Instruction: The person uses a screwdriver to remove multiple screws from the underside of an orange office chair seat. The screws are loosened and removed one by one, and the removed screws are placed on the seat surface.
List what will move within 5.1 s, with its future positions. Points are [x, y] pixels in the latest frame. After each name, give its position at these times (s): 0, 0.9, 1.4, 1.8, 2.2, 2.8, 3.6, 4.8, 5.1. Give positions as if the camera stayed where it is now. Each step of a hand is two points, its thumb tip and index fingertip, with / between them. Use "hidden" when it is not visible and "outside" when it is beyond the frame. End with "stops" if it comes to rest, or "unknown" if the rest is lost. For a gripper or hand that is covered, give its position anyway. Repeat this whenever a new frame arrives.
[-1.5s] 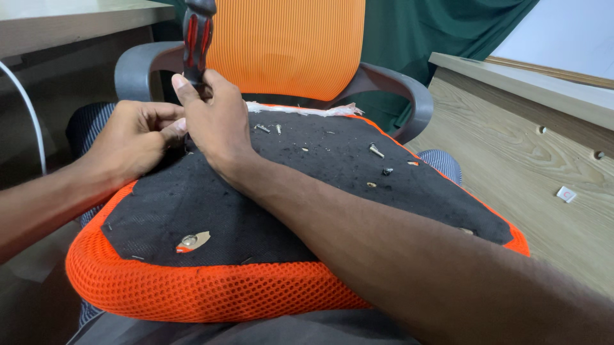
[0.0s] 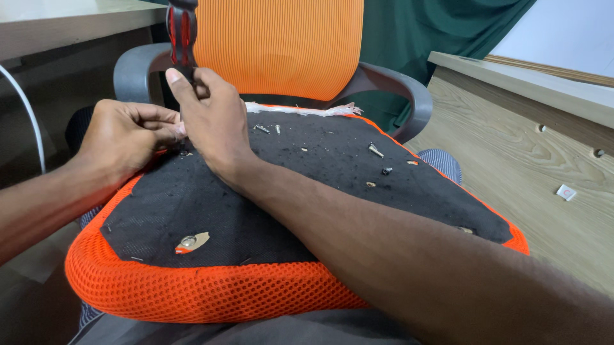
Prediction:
red and black screwdriver: [183, 65] [169, 64] [172, 63] [180, 61] [179, 62] [180, 64] [186, 63] [183, 64] [178, 61]
left hand: [182, 130]/[186, 124] [176, 118]/[184, 109] [177, 121]/[182, 110] [179, 126]/[179, 119] [182, 117]/[184, 110] [182, 122]/[181, 115] [183, 120]/[179, 110] [183, 123]/[190, 114] [177, 123]/[181, 113]
right hand: [173, 74]/[183, 100] [160, 74]/[164, 79] [160, 74]/[166, 76] [164, 70]/[166, 79] [168, 74]/[175, 93] [167, 73]/[183, 77] [174, 71]/[185, 82] [168, 76]/[180, 96] [165, 71]/[176, 77]

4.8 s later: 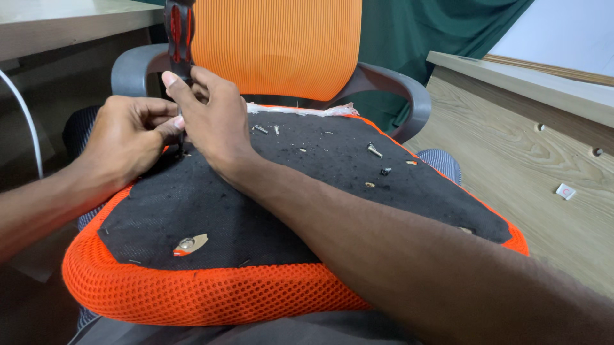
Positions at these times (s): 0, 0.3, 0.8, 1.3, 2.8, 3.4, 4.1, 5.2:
left hand: [181, 124]/[188, 115] [175, 124]/[179, 114] [189, 139]/[178, 132] [174, 117]/[190, 117] [179, 115]/[174, 109] [180, 122]/[175, 118] [180, 122]/[177, 115] [181, 122]/[181, 116]
right hand: [165, 77]/[178, 97] [162, 72]/[173, 77] [173, 69]/[186, 56] [171, 69]/[170, 61] [165, 62]/[175, 46] [163, 62]/[169, 54] [154, 70]/[171, 62] [162, 66]/[165, 66]

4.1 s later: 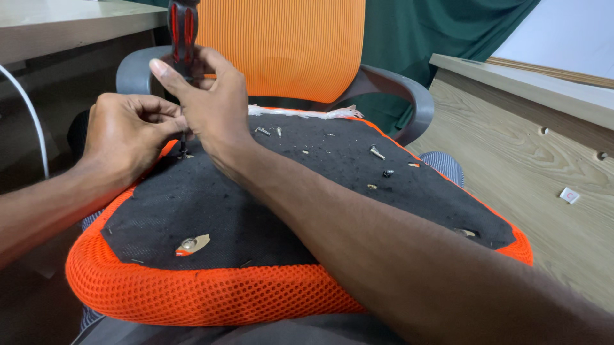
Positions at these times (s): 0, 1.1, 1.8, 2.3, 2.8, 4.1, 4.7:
red and black screwdriver: [183, 63] [180, 64] [191, 63] [196, 65] [194, 63] [187, 63] [194, 63]
left hand: [184, 124]/[181, 117] [184, 124]/[185, 118] [186, 136]/[188, 130] [184, 131]/[190, 133] [184, 135]/[189, 137] [182, 132]/[189, 131] [183, 130]/[187, 126]
right hand: [159, 72]/[175, 65] [167, 68]/[170, 68] [192, 59]/[185, 49] [182, 63]/[185, 55] [187, 64]/[184, 70] [175, 67]/[188, 61] [187, 47]/[184, 43]

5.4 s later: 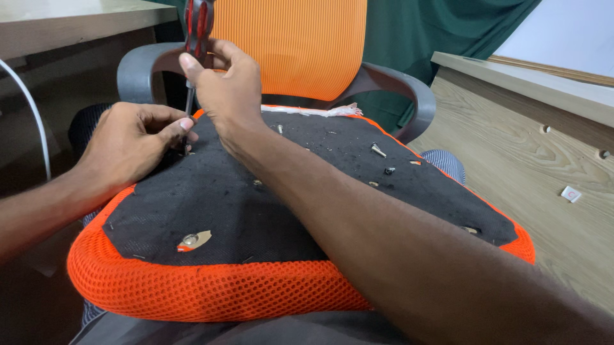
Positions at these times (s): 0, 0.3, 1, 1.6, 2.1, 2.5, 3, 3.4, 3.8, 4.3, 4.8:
red and black screwdriver: [195, 59] [184, 59] [196, 58] [199, 61] [207, 63] [206, 62] [209, 62] [210, 62] [199, 58] stops
left hand: [185, 129]/[188, 126] [185, 129]/[190, 130] [187, 135]/[185, 132] [189, 134]/[187, 137] [191, 134]/[190, 137] [193, 136]/[190, 137] [193, 137]/[190, 140] [193, 139]/[190, 142] [192, 138]/[189, 138] [185, 152]/[191, 121] [189, 150]/[192, 121]
right hand: [190, 64]/[196, 50] [203, 68]/[185, 42] [191, 50]/[188, 45] [185, 58]/[196, 52] [195, 63]/[201, 66] [193, 58]/[200, 55] [200, 59]/[203, 60] [191, 57]/[201, 58] [191, 50]/[190, 40] [197, 54]/[192, 51] [187, 54]/[194, 51]

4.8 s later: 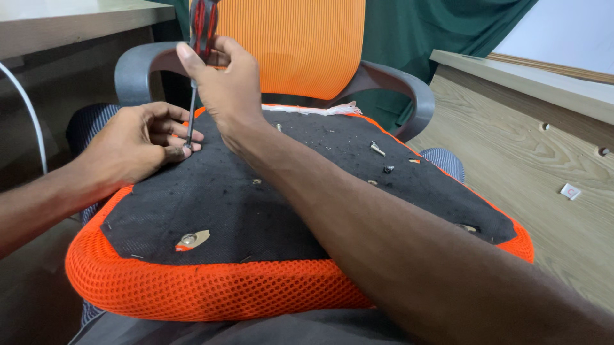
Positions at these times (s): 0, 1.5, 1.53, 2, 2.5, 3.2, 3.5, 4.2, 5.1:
red and black screwdriver: [200, 56] [282, 100] [285, 105] [311, 131] [333, 146] [433, 144] [434, 149] [432, 143] [427, 134]
orange chair seat with black underside: [298, 201] [298, 201] [298, 201] [298, 201] [298, 201] [291, 196] [296, 200] [300, 190] [315, 205]
dark metal screw: [187, 148] [249, 132] [253, 132] hidden hidden [324, 154] stops
left hand: [187, 149]/[190, 120] [241, 121]/[244, 118] [247, 123]/[250, 121] [280, 135]/[285, 130] [235, 139]/[234, 128] [152, 142]/[139, 173] [164, 157]/[134, 190] [165, 147]/[143, 154] [250, 169]/[228, 172]
right hand: [184, 52]/[191, 49] [251, 105]/[265, 119] [255, 112]/[269, 121] [291, 149]/[291, 132] [327, 159]/[327, 151] [424, 155]/[432, 150] [421, 161]/[439, 163] [423, 157]/[437, 154] [408, 139]/[414, 141]

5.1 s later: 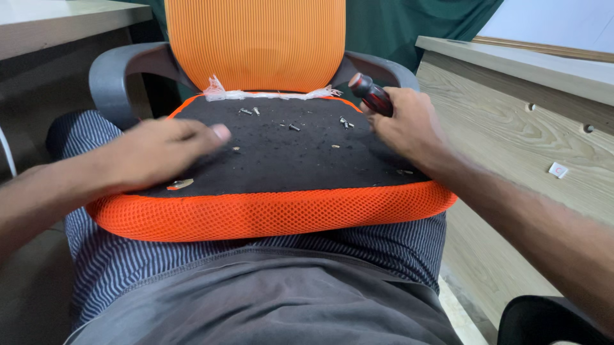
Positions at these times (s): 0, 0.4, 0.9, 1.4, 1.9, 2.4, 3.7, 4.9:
red and black screwdriver: [382, 105] [404, 86] [299, 79] [232, 101] [218, 98] [182, 84] [145, 62] [155, 78]
left hand: [224, 140]/[208, 148] [177, 184]/[195, 168] [159, 181]/[170, 175] [151, 185]/[169, 176] [165, 177]/[180, 172] [170, 180]/[176, 179] [172, 172]/[183, 170] [167, 155]/[184, 156]
right hand: [365, 110]/[372, 113] [375, 73]/[385, 105] [266, 88]/[264, 99] [190, 134]/[205, 112] [184, 129]/[208, 93] [171, 127]/[199, 109] [77, 25]/[117, 53] [142, 42]/[138, 51]

